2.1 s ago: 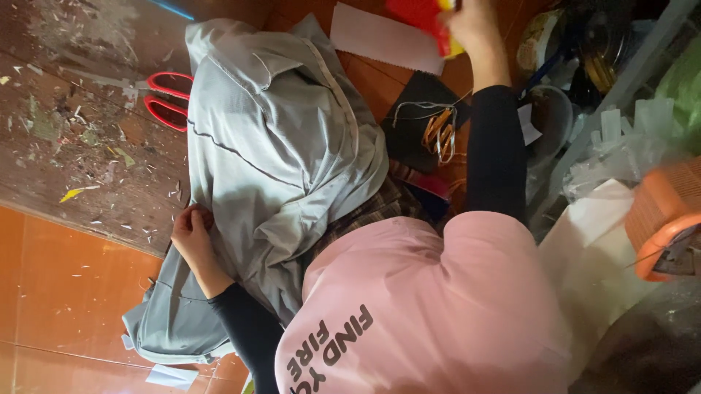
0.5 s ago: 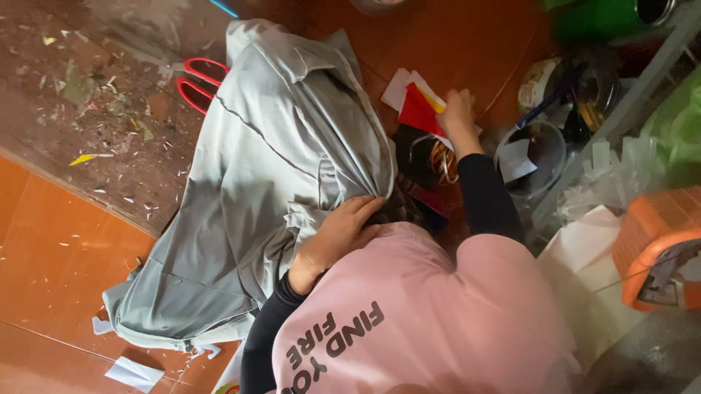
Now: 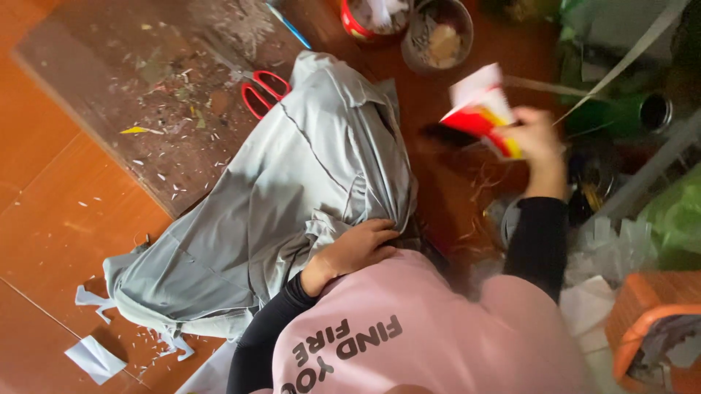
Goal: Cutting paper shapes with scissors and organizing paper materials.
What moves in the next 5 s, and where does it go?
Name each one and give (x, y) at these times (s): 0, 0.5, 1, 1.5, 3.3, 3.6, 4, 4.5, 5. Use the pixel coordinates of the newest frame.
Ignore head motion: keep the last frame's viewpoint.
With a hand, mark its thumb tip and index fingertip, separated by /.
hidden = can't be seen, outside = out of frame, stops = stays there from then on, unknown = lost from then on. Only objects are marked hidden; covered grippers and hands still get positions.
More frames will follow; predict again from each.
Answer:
bunch of red, black and white paper sheets: (478, 114) outside (380, 92) (307, 76) (304, 370) (294, 383) (285, 381) stops
yellow and red paper strips: hidden hidden hidden hidden (250, 320) (250, 320) (218, 329) (227, 343) (267, 393)
left hand: (394, 253)/(397, 233) (383, 216)/(388, 196) (298, 157)/(297, 129) (278, 174)/(273, 145) outside outside (232, 322)/(224, 345) (234, 341)/(234, 347) (233, 360)/(226, 378)
right hand: (498, 132)/(502, 121) (622, 10)/outside (377, 85)/(363, 49) (333, 104)/(311, 78) (288, 211)/(265, 199) (304, 196)/(283, 188) (307, 197)/(290, 192) (301, 196)/(288, 191) (295, 195)/(287, 191)

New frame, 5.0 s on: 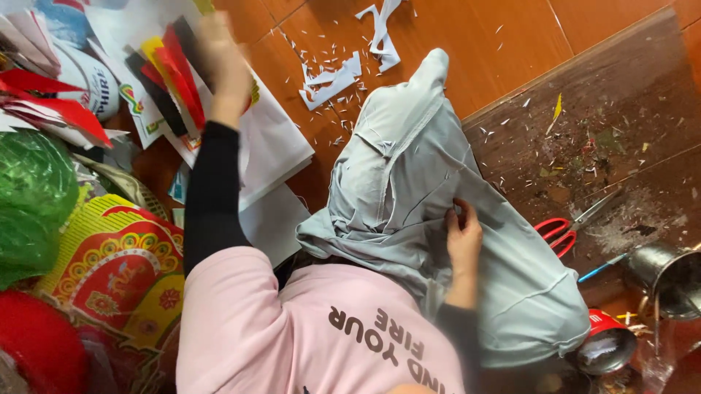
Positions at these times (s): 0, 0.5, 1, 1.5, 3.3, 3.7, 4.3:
large jagged white paper scrap: (332, 81) (320, 56) (302, 51) stops
narrow curved white paper scrap: (382, 33) (359, 12) hidden hidden (342, 5) stops
pack of yellow and red printed paper: (115, 279) (115, 279) (115, 279) (115, 279) (149, 303) (136, 318) (144, 312)
left hand: (239, 37)/(212, 17) (379, 49)/(385, 25) (368, 148)/(382, 127) (346, 68)/(346, 56) (225, 229)/(225, 232) (222, 246)/(220, 247) (176, 206)/(165, 206)
right hand: (450, 211)/(455, 200) (460, 199)/(460, 192) (463, 202)/(462, 198) (463, 201)/(461, 197) (449, 229)/(449, 215) (454, 202)/(447, 202) (452, 199)/(450, 200)

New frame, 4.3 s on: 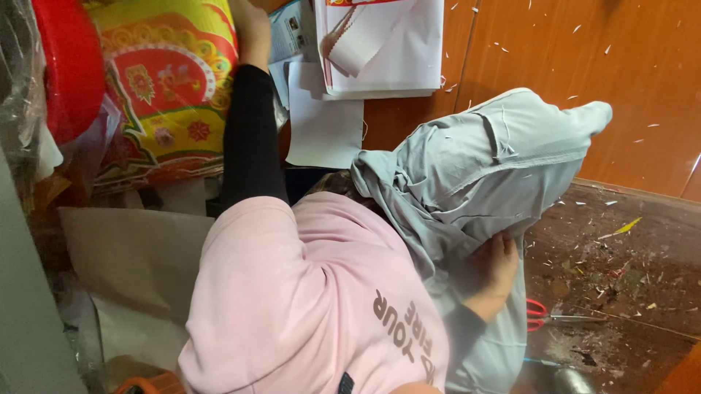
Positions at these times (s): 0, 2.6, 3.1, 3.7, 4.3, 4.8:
pack of yellow and red printed paper: (170, 88) (151, 97) stops

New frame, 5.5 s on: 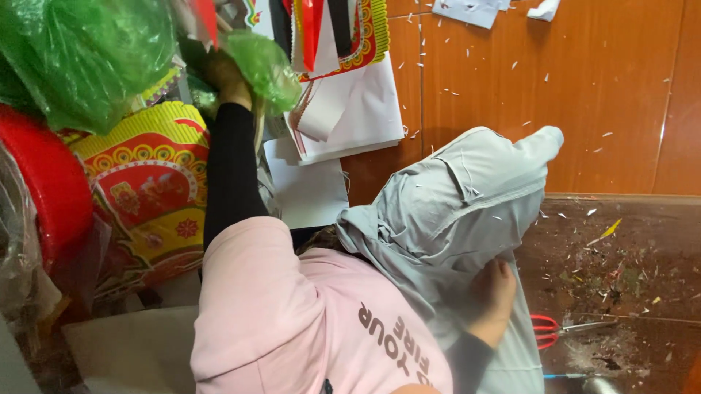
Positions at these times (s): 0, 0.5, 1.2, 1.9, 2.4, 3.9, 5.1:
small green plastic bag: (263, 68) (239, 59) hidden hidden hidden (425, 226) (425, 226)
pale rounded cardboard template: hidden hidden (586, 186) outside outside stops
nested stack of red paper forms: hidden hidden hidden hidden hidden (630, 340) (667, 286)
left hand: (236, 53)/(236, 57) (279, 67)/(268, 55) (561, 187)/(589, 175) (554, 269)/(597, 268) (535, 283)/(611, 273) (643, 325)/(653, 315) (661, 275)/(681, 264)
right hand: (492, 257)/(488, 260) (491, 257)/(485, 262) (544, 289)/(543, 274) (558, 389)/(564, 390) outside (605, 375)/(622, 389) (641, 326)/(647, 330)

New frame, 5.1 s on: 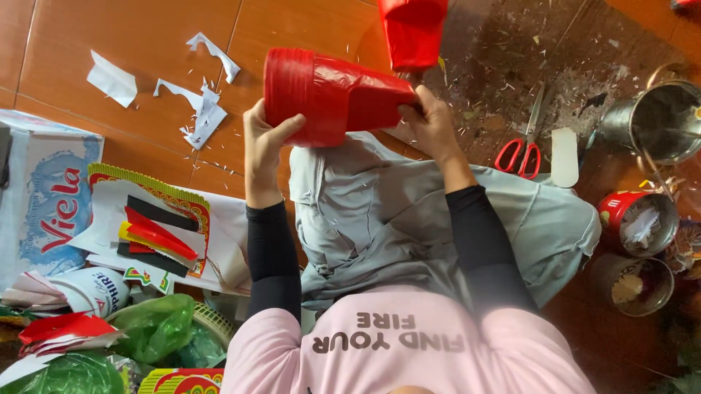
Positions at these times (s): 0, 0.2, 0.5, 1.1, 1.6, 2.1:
nested stack of red paper forms: (334, 98) (225, 89) (237, 109) (198, 129) (258, 134) (209, 117)
red paper form: hidden (379, 71) (317, 39) stops
red paper form: hidden hidden hidden (358, 83) (366, 72) hidden
red paper form: hidden hidden hidden hidden (312, 120) (382, 77)
left hand: (299, 118)/(294, 102) (210, 113)/(198, 104) (217, 132)/(208, 119) (171, 146)/(163, 136) (229, 161)/(220, 142) (179, 148)/(163, 138)
right hand: (400, 105)/(406, 99) (414, 91)/(414, 88) (378, 92)/(378, 92) (395, 97)/(393, 92) (341, 127)/(348, 115) (425, 107)/(422, 102)

